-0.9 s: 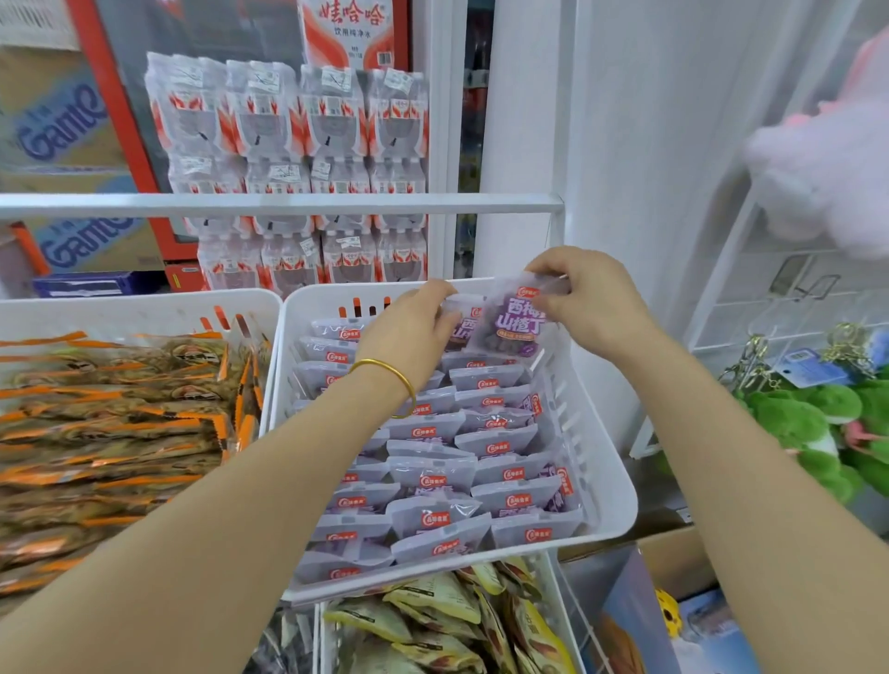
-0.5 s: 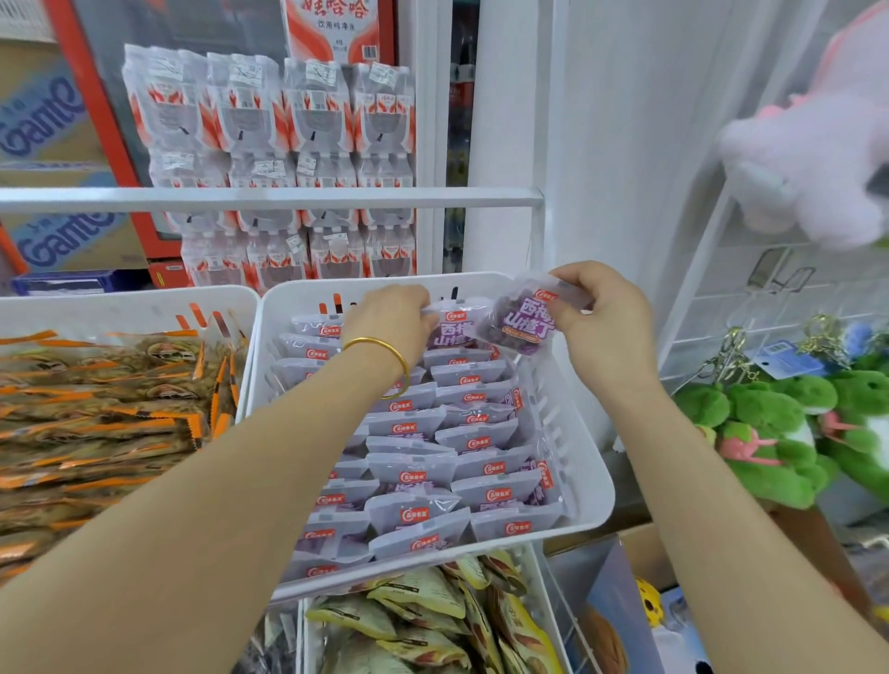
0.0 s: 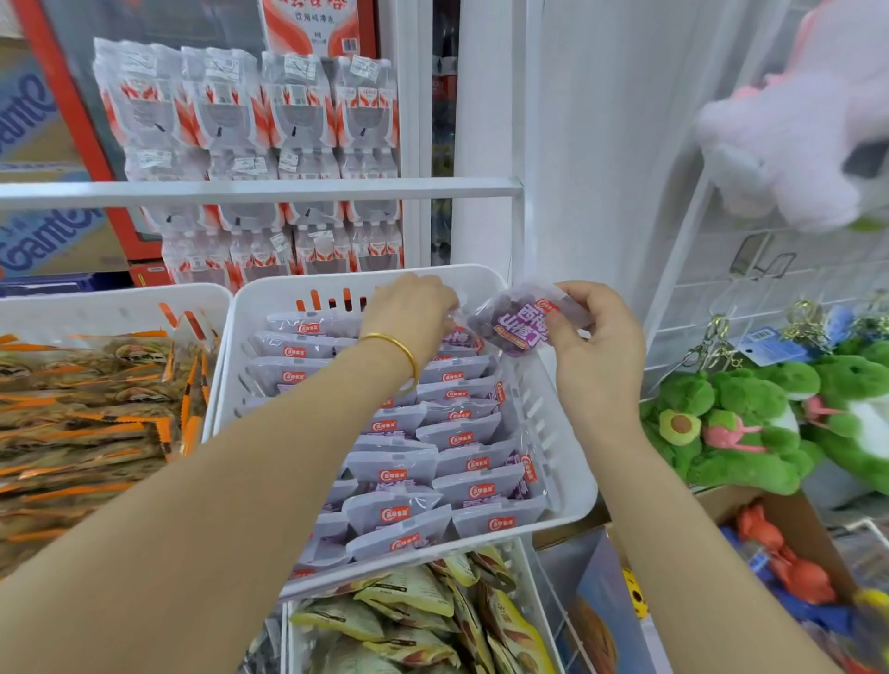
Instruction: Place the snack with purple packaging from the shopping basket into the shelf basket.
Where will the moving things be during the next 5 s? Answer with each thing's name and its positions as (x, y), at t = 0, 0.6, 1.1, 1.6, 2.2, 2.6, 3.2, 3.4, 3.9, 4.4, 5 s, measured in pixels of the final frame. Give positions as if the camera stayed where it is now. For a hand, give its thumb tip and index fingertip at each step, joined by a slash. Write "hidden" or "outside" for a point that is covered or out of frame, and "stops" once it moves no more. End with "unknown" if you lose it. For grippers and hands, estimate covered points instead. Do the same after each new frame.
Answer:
purple snack packet: (526, 320) (532, 296) (524, 298) (489, 364) (386, 297) (366, 321) (366, 324) (355, 328) (356, 340) (364, 332) (364, 332)
left hand: (443, 306)/(447, 295) (429, 322)/(429, 306) (419, 309)/(435, 302) (330, 434)/(328, 403) (343, 361)/(357, 346) (348, 336)/(353, 336) (304, 329)/(319, 303) (304, 339)/(324, 320) (304, 327)/(319, 309) (315, 339)/(344, 303) (358, 366)/(332, 315)
right hand: (549, 309)/(548, 290) (557, 291)/(559, 273) (542, 287)/(547, 276) (522, 348)/(521, 329) (417, 279)/(409, 266) (381, 308)/(370, 292) (367, 345)/(369, 316) (361, 355)/(370, 334) (368, 342)/(377, 333) (387, 326)/(382, 306) (376, 380)/(389, 326)

